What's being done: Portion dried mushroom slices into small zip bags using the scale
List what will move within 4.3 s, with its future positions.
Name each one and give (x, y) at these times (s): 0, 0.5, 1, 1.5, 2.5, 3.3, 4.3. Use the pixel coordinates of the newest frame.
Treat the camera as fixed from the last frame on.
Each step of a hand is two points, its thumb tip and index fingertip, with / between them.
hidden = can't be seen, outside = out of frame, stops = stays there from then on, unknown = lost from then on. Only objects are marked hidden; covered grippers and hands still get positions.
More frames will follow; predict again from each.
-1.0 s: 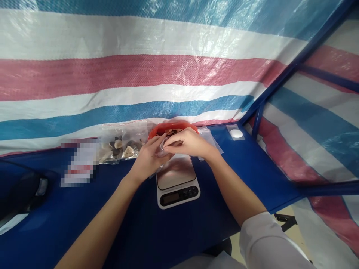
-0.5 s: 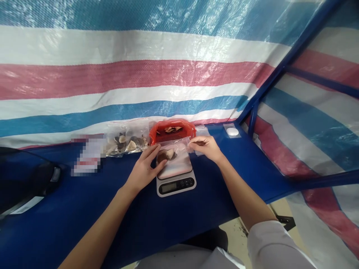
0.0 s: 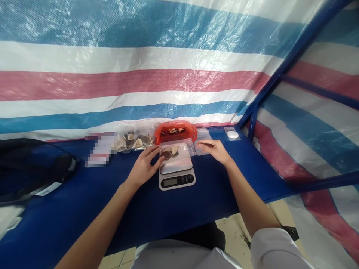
clear zip bag with mushroom slices: (176, 152) (176, 153) (176, 153) (176, 153) (176, 153) (177, 151) (149, 146)
left hand: (163, 158)/(163, 148) (156, 165)/(155, 154) (156, 166)/(156, 155) (156, 166)/(155, 155) (165, 156)/(166, 146) (183, 156)/(176, 131) (156, 142)/(152, 133)
right hand: (198, 147)/(196, 145) (199, 161)/(196, 151) (198, 160)/(196, 151) (198, 161)/(195, 151) (192, 145)/(191, 141) (178, 141)/(176, 137) unknown

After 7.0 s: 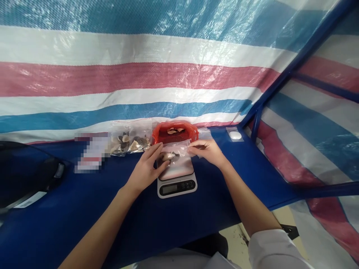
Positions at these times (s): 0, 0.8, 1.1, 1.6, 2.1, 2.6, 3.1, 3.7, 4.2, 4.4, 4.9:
left hand: (168, 161)/(165, 144) (151, 167)/(152, 157) (153, 171)/(151, 158) (153, 171)/(151, 158) (153, 171)/(152, 158) (154, 166)/(156, 156) (167, 165)/(169, 154) (170, 156)/(171, 147) (178, 145)/(180, 143) (177, 147)/(176, 145) (175, 146)/(170, 148)
right hand: (188, 150)/(187, 149) (205, 156)/(201, 150) (201, 163)/(198, 153) (201, 163)/(198, 152) (201, 162)/(197, 153) (202, 156)/(198, 149) (191, 150)/(191, 144) (188, 151)/(187, 146) (184, 147)/(180, 145) (185, 147)/(182, 141) (186, 140)/(185, 138)

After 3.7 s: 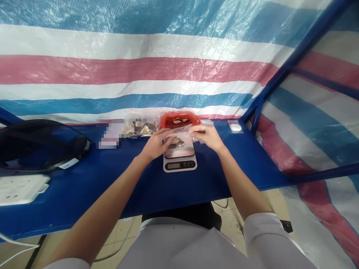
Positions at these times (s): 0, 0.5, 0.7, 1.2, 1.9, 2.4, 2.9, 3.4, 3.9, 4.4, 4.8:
clear zip bag with mushroom slices: (179, 140) (178, 138) (178, 139) (181, 140) (181, 143) (180, 146) (181, 147) stops
left hand: (174, 137)/(175, 132) (181, 127)/(183, 127) (180, 128)/(179, 129) (178, 127)/(174, 130) (174, 128)/(173, 130) (173, 131)/(171, 133) (172, 132)/(170, 135) (175, 134)/(173, 136) (178, 133)/(176, 136) (181, 132)/(179, 134) (181, 132)/(179, 133)
right hand: (189, 134)/(188, 131) (185, 128)/(182, 126) (187, 127)/(185, 124) (188, 124)/(188, 124) (188, 128)/(189, 129) (189, 129)/(189, 131) (187, 130)/(187, 133) stops

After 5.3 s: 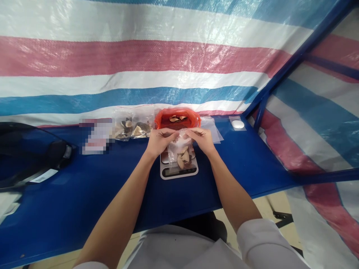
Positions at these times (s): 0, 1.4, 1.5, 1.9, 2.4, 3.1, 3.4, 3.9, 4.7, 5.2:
clear zip bag with mushroom slices: (181, 150) (181, 152) (181, 151) (182, 150) (180, 147) (148, 134) (130, 121) (128, 123) (129, 124) (125, 124)
left hand: (182, 134)/(179, 134) (179, 134)/(176, 135) (177, 133)/(175, 137) (175, 132)/(173, 135) (173, 130)/(173, 134) (133, 121)/(135, 121) (111, 121)/(112, 115) (120, 124)/(121, 118) (125, 125)/(126, 119) (143, 135)/(145, 127)
right hand: (186, 131)/(184, 135) (181, 133)/(182, 137) (182, 132)/(183, 136) (186, 130)/(185, 134) (187, 127)/(186, 130) (152, 128)/(154, 124) (132, 115)/(133, 113) (126, 114)/(123, 113) (133, 133)/(132, 125) (171, 138)/(168, 133)

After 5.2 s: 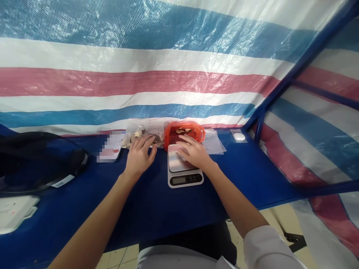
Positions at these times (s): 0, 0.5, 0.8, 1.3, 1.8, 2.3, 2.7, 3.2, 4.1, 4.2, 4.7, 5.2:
empty clear zip bag: hidden (213, 140) (213, 140) (213, 140) (213, 140) (211, 140) (214, 142) (204, 143) (188, 143) (189, 143) (169, 144) (172, 150)
left hand: (155, 144)/(156, 138) (162, 160)/(162, 151) (162, 161)/(162, 152) (162, 161)/(162, 151) (163, 159)/(163, 151) (163, 159)/(163, 150) (164, 157)/(163, 151) (170, 144)/(173, 143) (183, 143)/(183, 141) (181, 142)/(180, 140) (168, 136)/(168, 135) (170, 131)/(169, 130)
right hand: (180, 148)/(176, 144) (206, 155)/(204, 148) (206, 155)/(204, 148) (207, 155)/(204, 148) (208, 149)/(206, 142) (208, 145)/(205, 143) (216, 140)/(213, 139) (210, 139)/(205, 140) (198, 136)/(193, 138) (198, 136)/(193, 138) (184, 129)/(179, 128) (176, 133)/(175, 134)

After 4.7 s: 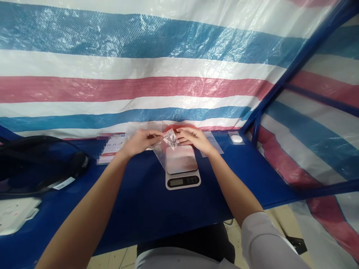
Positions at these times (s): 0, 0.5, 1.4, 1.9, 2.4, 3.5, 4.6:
empty clear zip bag: (166, 146) (170, 153) (171, 151) (171, 150) (174, 148) stops
left hand: (165, 139)/(165, 138) (168, 135)/(167, 133) (173, 135)/(171, 143) (171, 138)/(166, 147) (181, 146)/(170, 127) (180, 148)/(172, 131) (183, 151)/(172, 128)
right hand: (180, 132)/(176, 131) (174, 136)/(173, 137) (173, 140)/(173, 143) (179, 140)/(179, 143) (179, 139)/(179, 142) (174, 140)/(176, 145) (172, 141)/(170, 143)

